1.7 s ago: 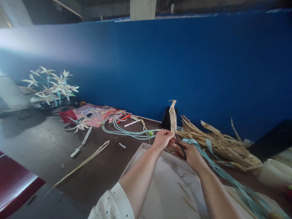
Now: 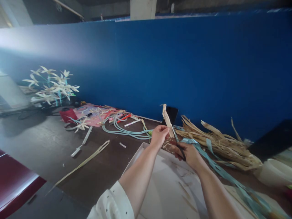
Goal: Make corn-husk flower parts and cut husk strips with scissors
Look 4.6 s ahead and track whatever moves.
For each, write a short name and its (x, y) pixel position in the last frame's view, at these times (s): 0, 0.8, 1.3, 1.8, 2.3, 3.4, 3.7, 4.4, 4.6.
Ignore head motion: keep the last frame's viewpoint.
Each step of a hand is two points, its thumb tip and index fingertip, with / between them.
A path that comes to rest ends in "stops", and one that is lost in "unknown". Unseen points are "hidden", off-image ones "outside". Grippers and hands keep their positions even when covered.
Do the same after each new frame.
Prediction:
right hand: (171, 147)/(169, 145) (172, 146)/(170, 144) (172, 145)/(171, 147) (171, 147)/(170, 146) (171, 147)/(172, 149) (176, 147)/(172, 142) (177, 147)/(174, 140) (176, 146)/(173, 143) (176, 146)/(172, 142)

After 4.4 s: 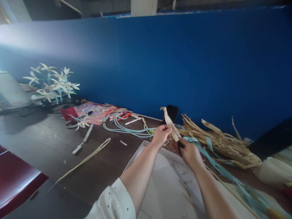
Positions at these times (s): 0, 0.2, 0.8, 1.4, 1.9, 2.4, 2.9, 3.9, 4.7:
pale corn-husk strip: (170, 123) (170, 123) (171, 123) (170, 123) (170, 123) (176, 128) (172, 130) (172, 128) (168, 127)
black-handled scissors: (179, 145) (179, 145) (179, 145) (180, 145) (190, 138) (193, 139) (188, 139) (190, 139) (185, 151)
left hand: (173, 128)/(171, 130) (172, 128)/(171, 130) (173, 128)/(171, 130) (172, 128)/(170, 130) (172, 127)/(171, 130) (178, 134)/(177, 134) (176, 131)/(174, 132) (176, 131)/(174, 132) (171, 126)/(169, 130)
right hand: (176, 144)/(173, 141) (176, 144)/(173, 140) (176, 144)/(174, 140) (174, 146)/(174, 138) (184, 138)/(181, 133) (182, 139)/(184, 132) (178, 141)/(179, 134) (180, 140)/(182, 133) (180, 152)/(178, 157)

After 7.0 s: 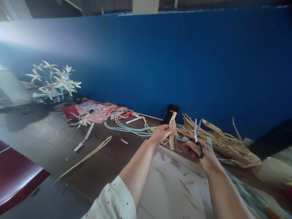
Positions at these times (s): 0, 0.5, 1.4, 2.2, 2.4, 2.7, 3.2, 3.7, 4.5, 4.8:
pale corn-husk strip: (172, 129) (184, 133) (174, 113) (172, 114) (173, 114) (168, 117) (167, 117) (168, 116) (172, 118) (172, 117)
black-handled scissors: (196, 140) (197, 138) (182, 143) stops
left hand: (176, 128)/(175, 132) (186, 140)/(184, 141) (171, 127)/(170, 127) (177, 128)/(174, 129) (177, 129)/(175, 130) stops
right hand: (187, 142)/(184, 136) (186, 137)/(188, 131) (177, 143)/(173, 142) (174, 144)/(171, 141) (174, 142)/(172, 140) (175, 143)/(172, 141) stops

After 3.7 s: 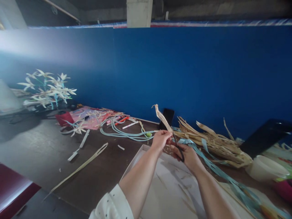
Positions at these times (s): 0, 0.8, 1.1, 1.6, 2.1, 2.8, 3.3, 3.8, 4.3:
pale corn-husk strip: (163, 120) (167, 122) (167, 121) (165, 120) (168, 122) (169, 122) (172, 122) stops

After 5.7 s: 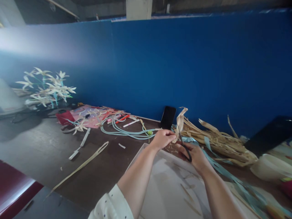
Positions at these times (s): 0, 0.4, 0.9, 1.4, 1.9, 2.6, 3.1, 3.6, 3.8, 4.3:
pale corn-husk strip: (180, 123) (181, 123) (182, 124) (183, 123) (184, 123) (181, 115) (180, 116) (180, 115) (179, 115) (176, 115)
left hand: (176, 136)/(176, 137) (175, 135)/(176, 136) (174, 134)/(175, 135) (176, 135)/(174, 137) (174, 135)/(173, 137) (173, 133)/(173, 133) stops

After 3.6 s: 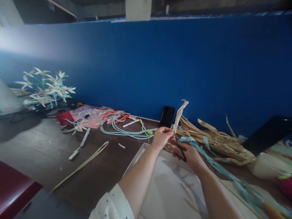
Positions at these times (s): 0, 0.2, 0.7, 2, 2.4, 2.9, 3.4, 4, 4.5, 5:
pale corn-husk strip: (179, 115) (178, 115) (175, 115) (170, 118) (170, 120) (170, 119) (168, 122) stops
left hand: (174, 132)/(173, 132) (174, 131)/(173, 131) (174, 130)/(173, 131) (173, 129)/(172, 131) (172, 130)/(172, 132) (173, 129)/(172, 131) (169, 127)/(169, 129) (172, 129)/(171, 131) (170, 126)/(169, 128) (171, 129)/(171, 130)

